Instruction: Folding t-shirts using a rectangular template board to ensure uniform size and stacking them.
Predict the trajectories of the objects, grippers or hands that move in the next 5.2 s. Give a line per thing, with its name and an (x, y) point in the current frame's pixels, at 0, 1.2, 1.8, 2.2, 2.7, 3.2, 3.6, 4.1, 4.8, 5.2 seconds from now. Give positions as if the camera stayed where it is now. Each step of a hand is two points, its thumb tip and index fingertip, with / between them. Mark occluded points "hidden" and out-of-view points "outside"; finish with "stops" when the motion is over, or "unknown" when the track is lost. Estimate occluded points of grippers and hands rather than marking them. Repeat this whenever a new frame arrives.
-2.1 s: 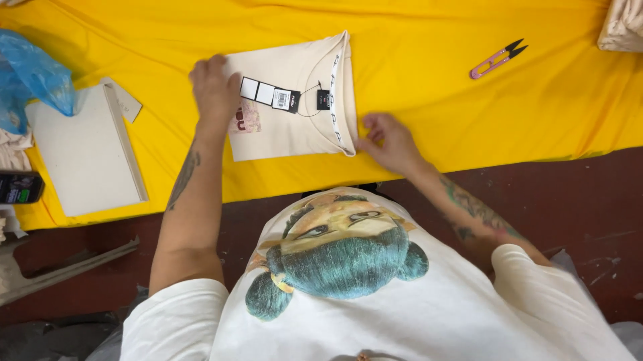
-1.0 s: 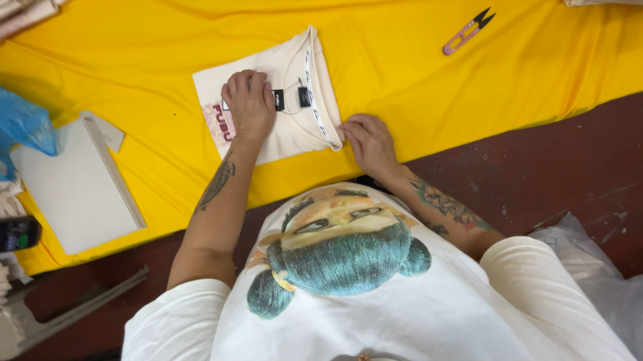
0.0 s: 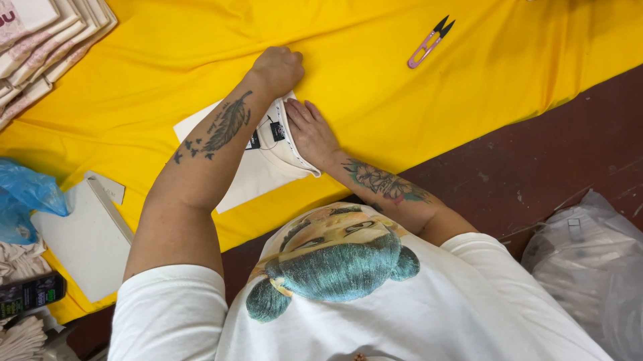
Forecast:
folded cream FUBU t-shirt with hang tags: (249, 148) (248, 145) (248, 146) (248, 144) (244, 158) (232, 92) (263, 101) (259, 94) (251, 94) (254, 116)
left hand: (286, 74)/(289, 78) (276, 61)/(271, 51) (281, 74)/(283, 66) (264, 79)/(268, 55) (235, 109)/(236, 96) (194, 146)/(180, 128) (253, 171)/(247, 172) (237, 171)/(236, 170) (221, 158)/(201, 143) (212, 157)/(210, 140)
right hand: (289, 128)/(282, 111) (288, 124)/(279, 109) (288, 120)/(276, 99) (283, 119)/(280, 103) (259, 141)/(268, 100) (242, 156)/(225, 154) (272, 164)/(265, 157) (268, 157)/(268, 155) (268, 132)/(240, 122) unknown

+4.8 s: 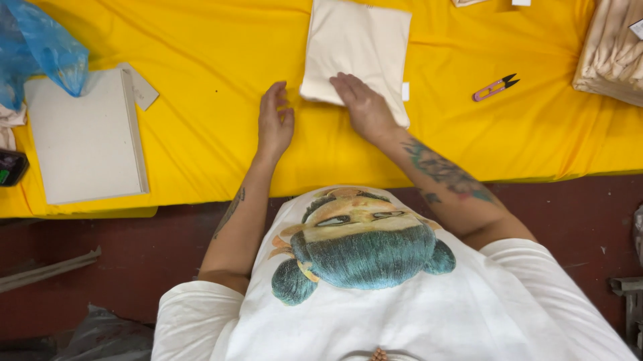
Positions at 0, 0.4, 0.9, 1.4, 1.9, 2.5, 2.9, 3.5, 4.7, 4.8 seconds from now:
folded cream FUBU t-shirt with hang tags: (358, 58) (374, 72) (339, 114) (339, 106) (346, 106) (338, 108) (337, 110) (343, 110) (336, 113) (338, 111)
left hand: (289, 106)/(282, 83) (316, 91)/(317, 76) (273, 85)/(270, 71) (279, 60)/(276, 64) (304, 64)/(307, 50) (341, 18)/(346, 9) (361, 42)/(362, 41) (334, 0)/(335, 1) (304, 117)/(290, 112) (305, 114)/(298, 107)

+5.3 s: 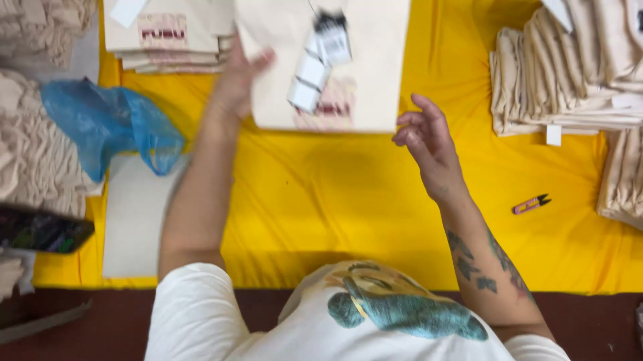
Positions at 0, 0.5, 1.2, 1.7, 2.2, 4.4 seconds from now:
folded cream FUBU t-shirt with hang tags: (323, 50) (268, 24) (268, 24) (268, 24) (268, 24) hidden
left hand: (271, 54)/(254, 20) outside (167, 344)/(167, 334) (25, 333)/(28, 321) outside outside
right hand: (411, 136)/(416, 100) (399, 238)/(397, 231) (336, 307)/(320, 297) unknown

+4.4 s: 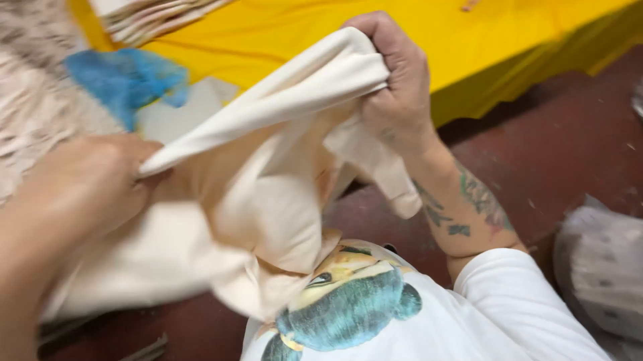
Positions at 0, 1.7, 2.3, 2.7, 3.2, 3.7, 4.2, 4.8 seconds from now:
cream t-shirt with black hem patch: (251, 191) outside (354, 71) (351, 69) (348, 68) (340, 79) (340, 59) (340, 59)
gray rectangular template board: (176, 115) (176, 115) (176, 115) (176, 115) (176, 115) (176, 115) (176, 115) (188, 141)
left hand: (159, 177)/(165, 172) outside (268, 188)/(280, 164) (302, 157)/(294, 146) (246, 62)/(229, 49) (215, 48)/(214, 41) (219, 110)/(194, 104) (228, 139)/(214, 136)
right hand: (358, 88)/(343, 53) outside (492, 82)/(475, 80) (492, 62)/(497, 56) (469, 36)/(473, 23) outside (402, 12)/(408, 1) (440, 57)/(444, 42)

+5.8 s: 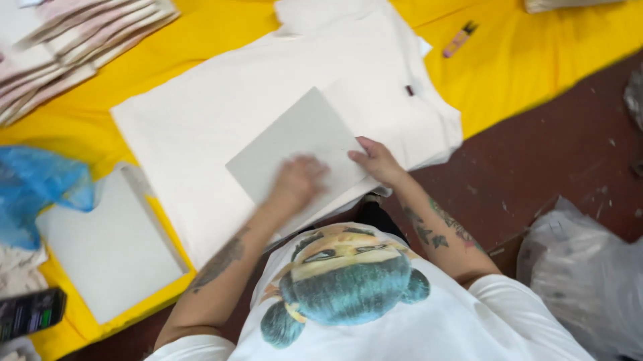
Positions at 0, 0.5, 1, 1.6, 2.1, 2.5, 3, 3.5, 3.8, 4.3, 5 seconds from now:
cream t-shirt with black hem patch: (286, 125) (286, 125) (306, 102) (328, 99) (328, 99) (328, 99) (331, 117) (356, 127) (348, 130) (338, 139) (331, 149)
gray rectangular template board: (299, 160) (381, 106) (397, 95) (403, 93) (398, 97) (406, 93) (405, 90) (449, 62) stops
left hand: (319, 179)/(322, 164) (375, 74)/(377, 57) (394, 56)/(401, 39) (388, 62)/(394, 41) (388, 64)/(396, 43) (315, 16)/outside (341, 62)/(329, 59) (404, 154)/(403, 141) (275, 107)/(279, 90) (189, 198)/(184, 187) (161, 177)/(152, 180)
right hand: (348, 149)/(347, 139) (467, 134)/(476, 123) (475, 127)/(478, 118) (403, 122)/(406, 95) (390, 117)/(396, 85) (389, 117)/(393, 81) (388, 116)/(390, 81) (418, 95)/(411, 84) (412, 98)/(419, 99) (421, 87)/(421, 87) (431, 92)/(441, 73)

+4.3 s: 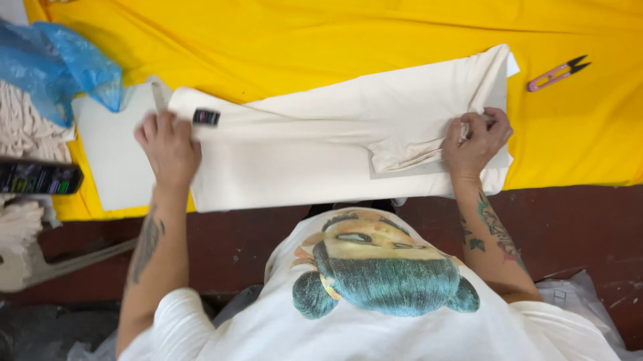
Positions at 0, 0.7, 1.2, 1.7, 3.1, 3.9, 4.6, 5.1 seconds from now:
cream t-shirt with black hem patch: (342, 145) (338, 148) (356, 150) (363, 148) (364, 147) (363, 146) (349, 145) (369, 140)
left hand: (189, 140)/(187, 129) (178, 105)/(168, 105) (405, 170)/(409, 145) (411, 166)/(416, 163) (426, 185)/(429, 182) (348, 150)/(348, 129) (392, 212)/(380, 207) (388, 125)/(419, 119)
right hand: (461, 121)/(461, 120) (474, 126)/(494, 112) (488, 101)/(506, 99) (494, 95)/(500, 99) (457, 120)/(455, 116) (467, 134)/(449, 122) (466, 127)/(451, 125) (465, 128)/(460, 113)

